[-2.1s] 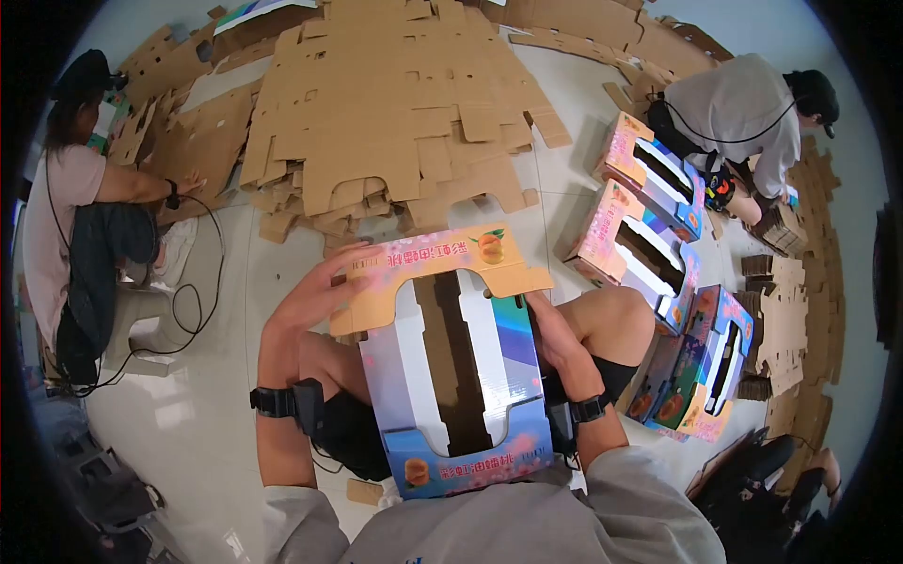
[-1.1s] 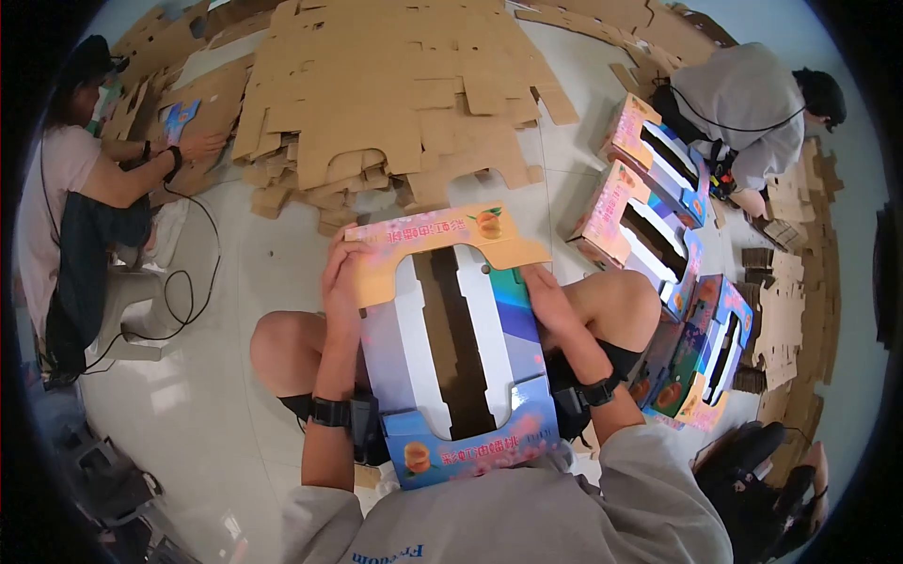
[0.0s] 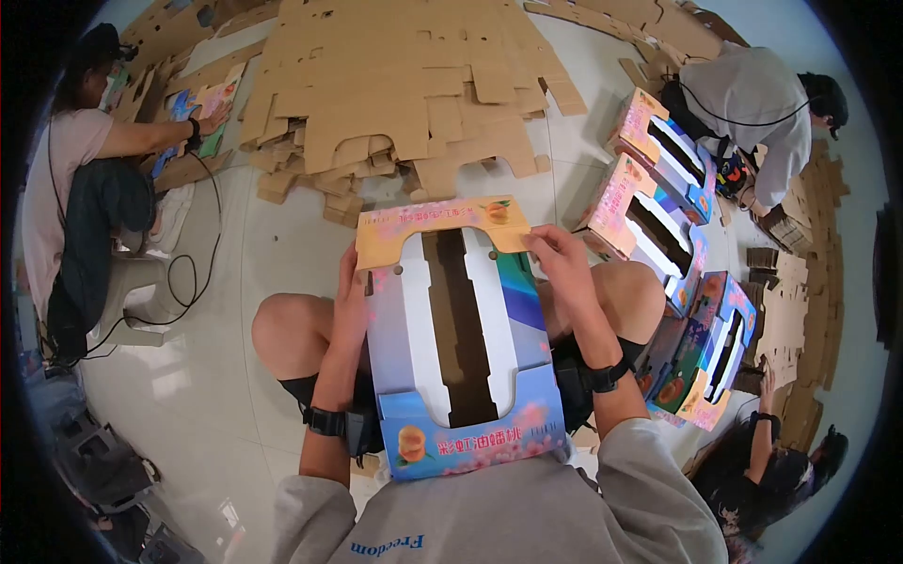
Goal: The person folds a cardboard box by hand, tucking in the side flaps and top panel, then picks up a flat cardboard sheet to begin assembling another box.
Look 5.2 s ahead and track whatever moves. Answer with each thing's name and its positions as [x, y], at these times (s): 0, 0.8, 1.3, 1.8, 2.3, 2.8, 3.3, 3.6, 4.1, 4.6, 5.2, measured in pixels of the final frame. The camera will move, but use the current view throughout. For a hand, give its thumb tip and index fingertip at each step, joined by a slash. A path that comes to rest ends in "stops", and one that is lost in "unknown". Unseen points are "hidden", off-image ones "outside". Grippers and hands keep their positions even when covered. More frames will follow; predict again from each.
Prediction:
left hand: [357, 258]/[355, 239] [363, 283]/[368, 259] [347, 293]/[353, 272] [366, 259]/[362, 282] [360, 268]/[369, 267] [375, 281]/[365, 255] [367, 250]/[367, 232] [371, 255]/[366, 234] [398, 314]/[383, 266] [444, 348]/[435, 287] [425, 347]/[416, 301]
right hand: [524, 238]/[523, 241] [505, 241]/[494, 242] [508, 257]/[507, 235] [513, 231]/[513, 233] [503, 235]/[503, 232] [510, 240]/[512, 230] [526, 235]/[528, 204] [522, 254]/[529, 214] [495, 339]/[514, 276] [480, 340]/[487, 274] [488, 355]/[497, 309]

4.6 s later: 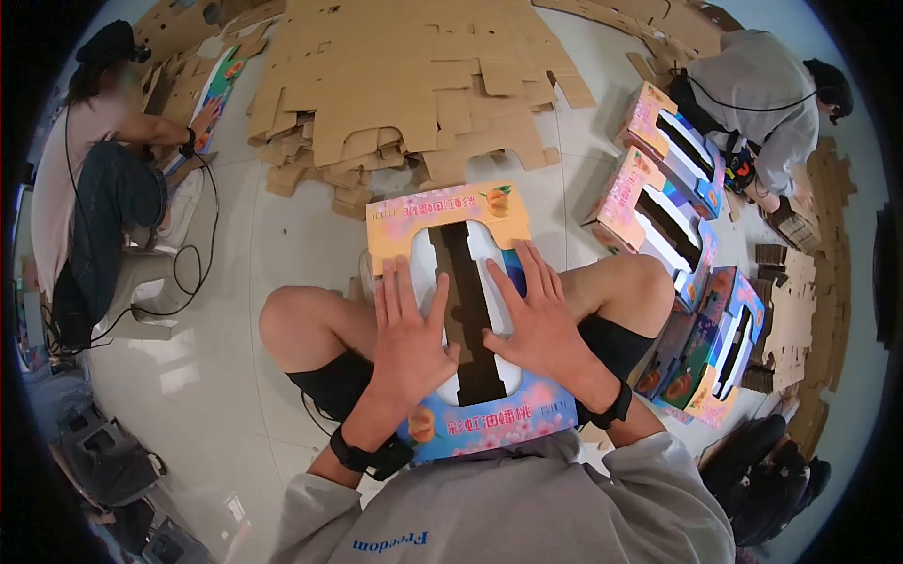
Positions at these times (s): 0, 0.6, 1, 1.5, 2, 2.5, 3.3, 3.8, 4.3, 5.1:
colorful peach-print cardboard box: [467, 319] [462, 321] [468, 321] [455, 284] [519, 184] [779, 300] [735, 359] stops
foldable peach-print cardboard box blank: [372, 61] [372, 61] [372, 61] [372, 61] [372, 61] [372, 61] [398, 34] outside [473, 176] [484, 252]
left hand: [452, 340]/[443, 278] [433, 339]/[424, 292] [404, 322]/[380, 280] [373, 302]/[354, 280] [432, 286]/[416, 240] [375, 258]/[373, 237] [319, 151]/[319, 154] [325, 194]/[319, 206] [348, 518]/[371, 495] [368, 409]/[358, 365]
right hand: [489, 332]/[495, 265] [497, 347]/[506, 300] [500, 349]/[510, 325] [494, 421]/[499, 373] [524, 382]/[558, 277] [763, 331]/[794, 306] [713, 343]/[722, 328] [671, 312]/[677, 301] [568, 277]/[554, 270] [570, 318]/[557, 309]

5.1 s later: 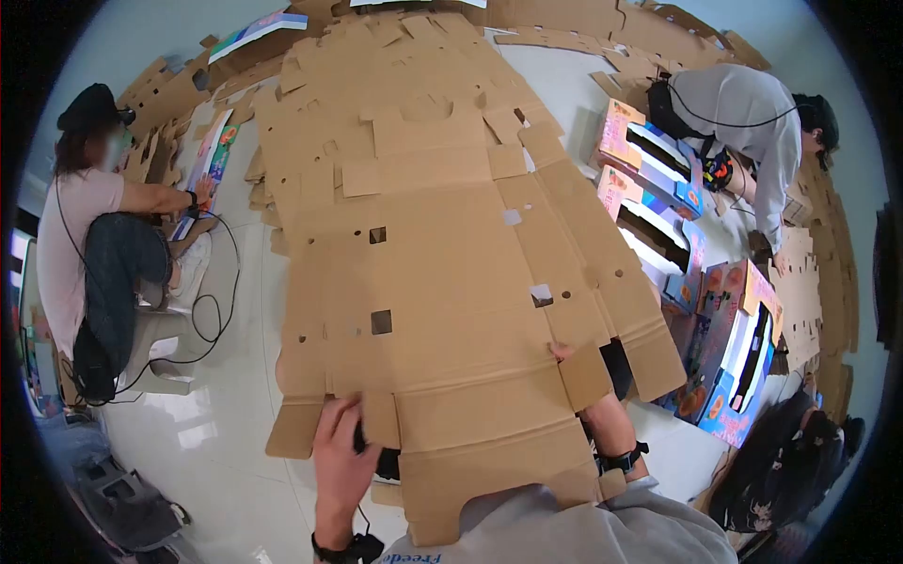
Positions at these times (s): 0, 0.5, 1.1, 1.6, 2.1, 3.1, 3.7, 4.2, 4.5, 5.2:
foldable peach-print cardboard box blank: [449, 282] [481, 271] [498, 261] [482, 265] [490, 266] [389, 262] [396, 274] [429, 265] [447, 259] [451, 255]
left hand: [380, 438]/[367, 398] [401, 376]/[399, 329] [424, 398]/[384, 331] [424, 394]/[389, 337] [418, 396]/[394, 340] [315, 407]/[313, 387] [315, 367]/[310, 356] [423, 369]/[419, 359] [458, 369]/[458, 343] [458, 347]/[482, 323]
right hand: [563, 337]/[551, 332] [563, 359]/[581, 329] [563, 354]/[603, 322] [583, 367]/[588, 334] [614, 343]/[617, 332] [489, 353]/[493, 349] [489, 344]/[489, 337] [487, 339]/[486, 334] [488, 335]/[486, 330] [560, 383]/[546, 368]

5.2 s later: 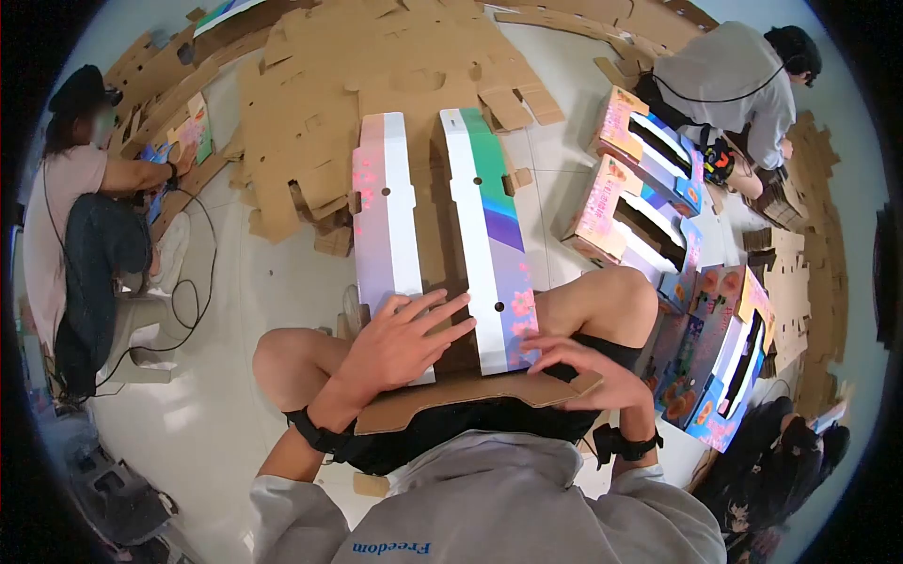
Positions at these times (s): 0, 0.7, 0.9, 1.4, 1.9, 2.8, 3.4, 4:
foldable peach-print cardboard box blank: [440, 261] [440, 255] [438, 255] [438, 254] [439, 254] [441, 251] [395, 288] [401, 244]
left hand: [444, 347]/[470, 322] [349, 352]/[350, 325] [359, 339]/[355, 310] [367, 335]/[360, 320] [368, 330]/[363, 317] [364, 330]/[358, 304] [289, 317]/[306, 298] [425, 355]/[420, 323]
right hand: [551, 391]/[537, 376] [520, 318]/[543, 285] [520, 311]/[539, 278] [531, 304]/[529, 280] [526, 298]/[525, 280] [507, 287]/[514, 260] [562, 287]/[551, 262] [473, 326]/[495, 289]

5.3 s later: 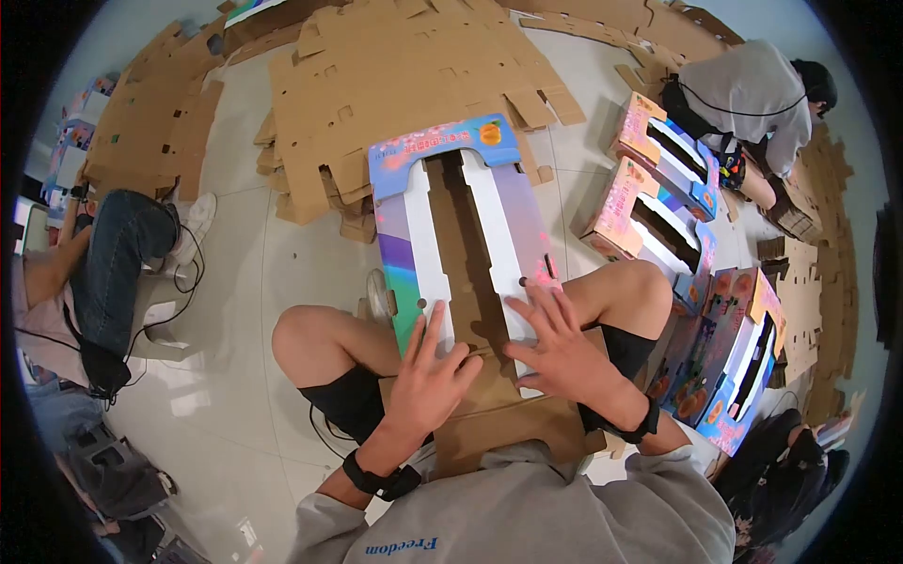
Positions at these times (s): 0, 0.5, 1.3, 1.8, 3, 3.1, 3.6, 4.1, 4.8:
foldable peach-print cardboard box blank: [463, 261] [462, 265] [468, 254] [468, 250] [464, 262] [464, 264] [460, 281] [458, 280] [457, 269]
left hand: [461, 371]/[465, 361] [486, 254]/[478, 230] [503, 196]/[508, 167] [424, 230]/[433, 198] [400, 395]/[430, 380] [395, 401]/[426, 381] [413, 400]/[401, 396] [418, 390]/[367, 352] [395, 346]/[387, 312]
right hand: [526, 381]/[512, 348] [514, 357]/[512, 339] [510, 336]/[497, 317] [574, 337]/[590, 313] [567, 392]/[543, 366] [566, 393]/[545, 366] [551, 386]/[548, 370] [531, 329]/[545, 322] [528, 289]/[533, 255]

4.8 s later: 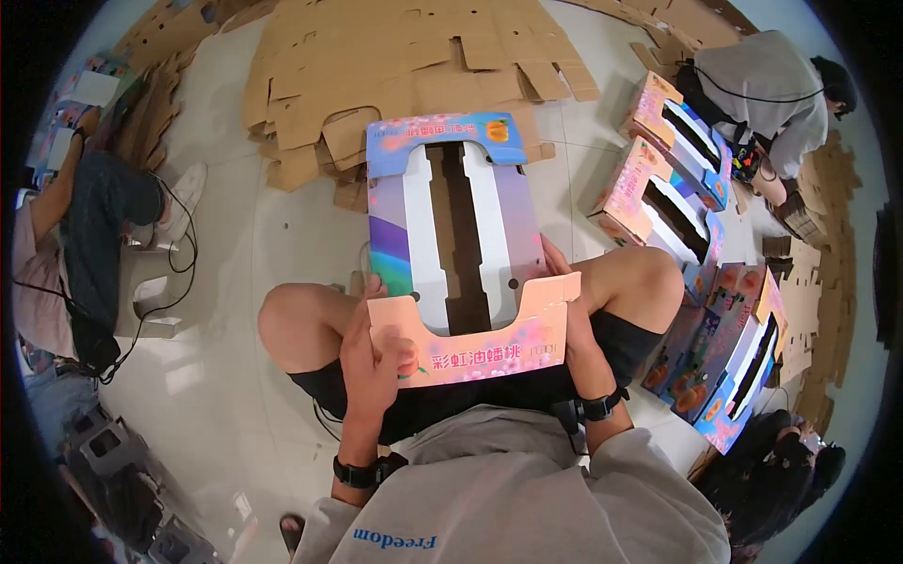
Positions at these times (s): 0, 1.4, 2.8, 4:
left hand: [389, 330]/[382, 292] [381, 281]/[377, 256] [379, 302]/[382, 294] [391, 275]/[377, 239]
right hand: [535, 271]/[541, 233] [537, 286]/[556, 259] [520, 283]/[545, 245] [525, 292]/[549, 254]

